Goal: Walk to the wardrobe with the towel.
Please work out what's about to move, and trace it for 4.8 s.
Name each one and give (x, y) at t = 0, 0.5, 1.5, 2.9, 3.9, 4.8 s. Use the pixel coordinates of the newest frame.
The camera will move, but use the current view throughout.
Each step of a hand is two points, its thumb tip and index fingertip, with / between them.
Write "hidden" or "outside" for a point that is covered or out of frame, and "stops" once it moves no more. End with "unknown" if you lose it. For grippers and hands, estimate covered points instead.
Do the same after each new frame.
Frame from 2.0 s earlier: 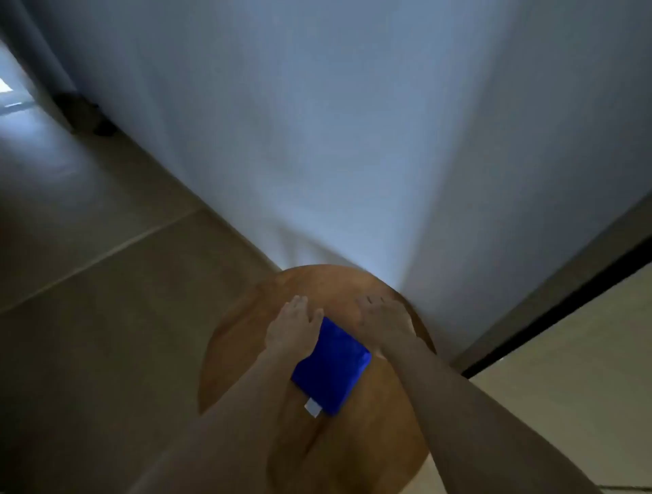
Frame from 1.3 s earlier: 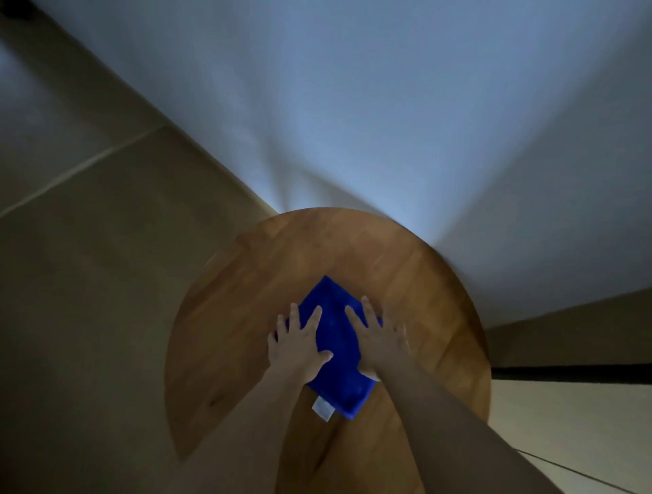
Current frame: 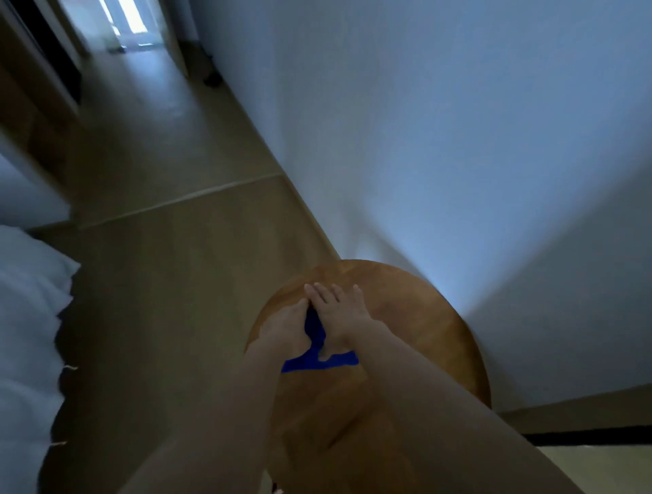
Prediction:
blue towel: (316, 341) (195, 315) (43, 207) (85, 48) (81, 7) outside
left hand: (307, 335)/(309, 303) (180, 315)/(182, 311) (24, 211)/(31, 204) (77, 50)/(78, 51) (72, 5)/(73, 7) outside
right hand: (322, 357)/(310, 284) (203, 306)/(202, 293) (53, 199)/(60, 189) (91, 44)/(92, 45) (84, 3)/(82, 2) outside

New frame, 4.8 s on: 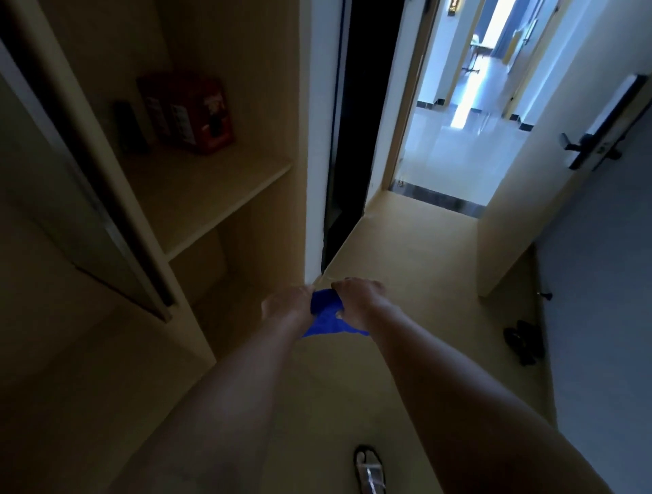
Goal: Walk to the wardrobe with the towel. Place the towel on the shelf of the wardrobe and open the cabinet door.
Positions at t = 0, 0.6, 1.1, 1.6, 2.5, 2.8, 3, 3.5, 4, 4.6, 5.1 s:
blue towel: (326, 313) (299, 217) (231, 180) (202, 185) (220, 177) stops
framed full-length mirror: (61, 194) (61, 194) (61, 194) (61, 194) (61, 194) outside outside (22, 127) (70, 138) (117, 152) (116, 144)
left hand: (310, 299)/(312, 298) (285, 224)/(283, 218) (221, 196)/(213, 179) (200, 210)/(189, 187) (157, 230)/(144, 224) (134, 234)/(112, 230) (117, 242)/(93, 236) (120, 243)/(115, 234) (176, 266)/(190, 269) (241, 287)/(260, 285) (259, 274)/(266, 273)
right hand: (336, 303)/(333, 287) (304, 214)/(299, 209) (242, 184)/(229, 168) (220, 195)/(203, 174) (187, 203)/(168, 205) (149, 215)/(129, 214) (127, 221)/(103, 210) (122, 227)/(110, 211) (175, 257)/(170, 250) (244, 281)/(234, 275) (260, 258)/(253, 249)

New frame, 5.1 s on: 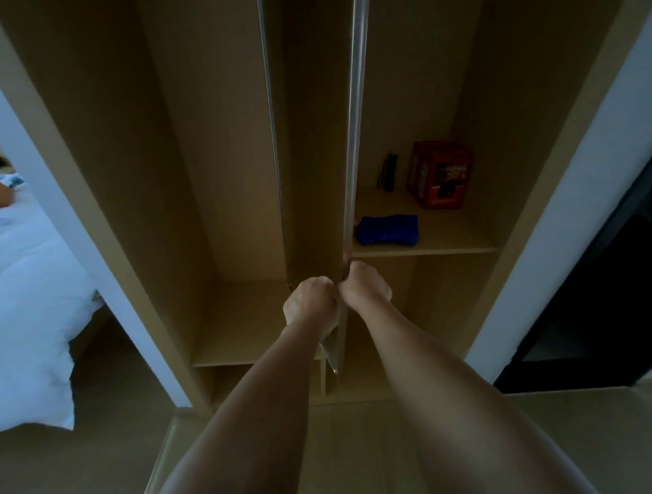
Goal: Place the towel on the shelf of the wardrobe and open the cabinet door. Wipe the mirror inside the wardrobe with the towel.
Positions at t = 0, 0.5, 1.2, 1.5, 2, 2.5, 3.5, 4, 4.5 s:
blue towel: (387, 230) (387, 230) (387, 230) (387, 230) (387, 230) (387, 230) (392, 224) (403, 237) (424, 246)
framed full-length mirror: (316, 173) (324, 143) (309, 127) (309, 121) (309, 118) (304, 119) (320, 125) stops
left hand: (326, 288)/(334, 294) (304, 259)/(302, 261) (253, 249)/(224, 221) (254, 248)/(227, 217) (257, 237)/(234, 209) (272, 240)/(248, 234) (411, 243)/(399, 220) (404, 231)/(393, 246) (422, 236)/(416, 232)
right hand: (337, 280)/(342, 273) (382, 253)/(381, 252) (372, 230)/(387, 222) (369, 223)/(389, 214) (363, 224)/(389, 209) (374, 225)/(386, 211) (406, 239)/(404, 222) (408, 242)/(411, 246) (429, 220)/(445, 245)

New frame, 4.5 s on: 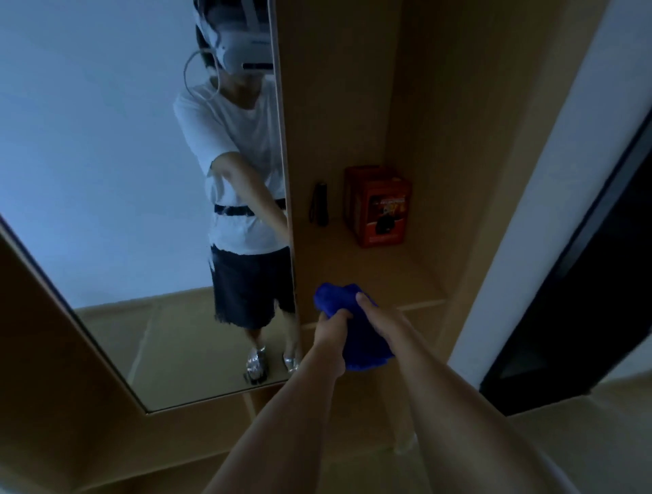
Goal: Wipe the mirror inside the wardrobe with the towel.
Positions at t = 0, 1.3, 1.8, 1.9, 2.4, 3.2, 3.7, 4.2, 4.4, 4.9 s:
blue towel: (354, 326) (202, 394) (28, 368) outside outside outside (229, 20) (216, 24) outside outside
framed full-length mirror: (163, 183) (163, 183) (163, 183) (163, 183) (166, 127) (193, 92) (187, 89) (180, 86) (174, 82) (184, 62)
left hand: (349, 316)/(342, 306) (167, 344)/(170, 358) (48, 353)/(59, 337) (4, 324)/(20, 316) outside outside unknown
right hand: (357, 290)/(383, 313) (198, 337)/(205, 337) outside/(19, 296) outside outside outside outside outside outside outside

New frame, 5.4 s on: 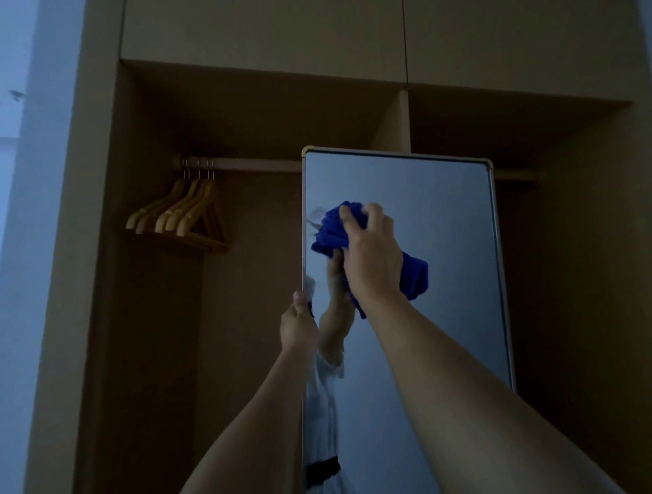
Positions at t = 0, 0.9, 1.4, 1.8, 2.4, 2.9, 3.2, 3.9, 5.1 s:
blue towel: (371, 255) (356, 260) (356, 223) (348, 262) (348, 207) (350, 205) (349, 198) (345, 198) (383, 202)
framed full-length mirror: (405, 344) (401, 336) (398, 338) (398, 335) (396, 327) (398, 326) (398, 320) (398, 318) (409, 320)
left hand: (296, 289)/(311, 301) (295, 290)/(317, 299) (295, 290)/(312, 303) (297, 290)/(320, 305) (296, 290)/(311, 301) (297, 291)/(311, 304) (296, 291)/(317, 305) (297, 292)/(319, 306) (293, 291)/(314, 316)
right hand: (344, 239)/(348, 203) (332, 260)/(328, 223) (336, 219)/(330, 185) (311, 263)/(310, 230) (318, 203)/(307, 172) (309, 197)/(305, 165) (313, 195)/(306, 160) (303, 196)/(308, 159) (354, 194)/(347, 162)

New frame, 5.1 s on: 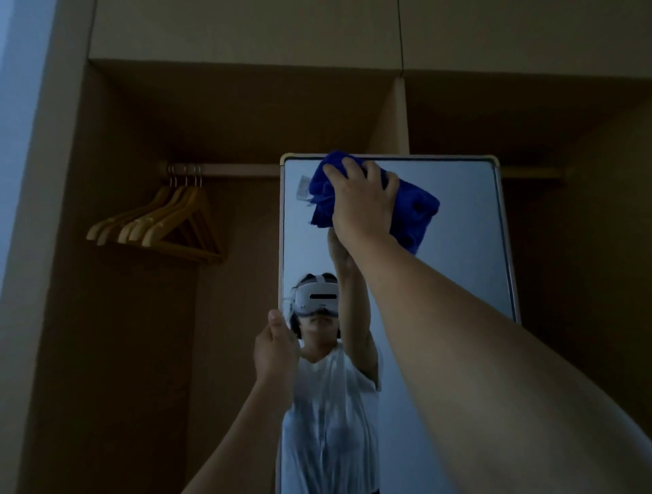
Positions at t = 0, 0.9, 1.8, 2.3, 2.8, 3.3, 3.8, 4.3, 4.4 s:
blue towel: (375, 203) (474, 210) (497, 231) (498, 260) (461, 269) (450, 242) (404, 288) (374, 284) (365, 296)
framed full-length mirror: (401, 346) (395, 349) (394, 351) (394, 354) (394, 359) (393, 360) (395, 364) (398, 368) (398, 369)
right hand: (340, 194)/(331, 158) (448, 195)/(453, 159) (464, 205)/(492, 178) (468, 238)/(500, 201) (439, 265)/(452, 227) (428, 237)/(442, 196) (372, 291)/(383, 244) (342, 292)/(347, 246) (330, 305)/(335, 262)

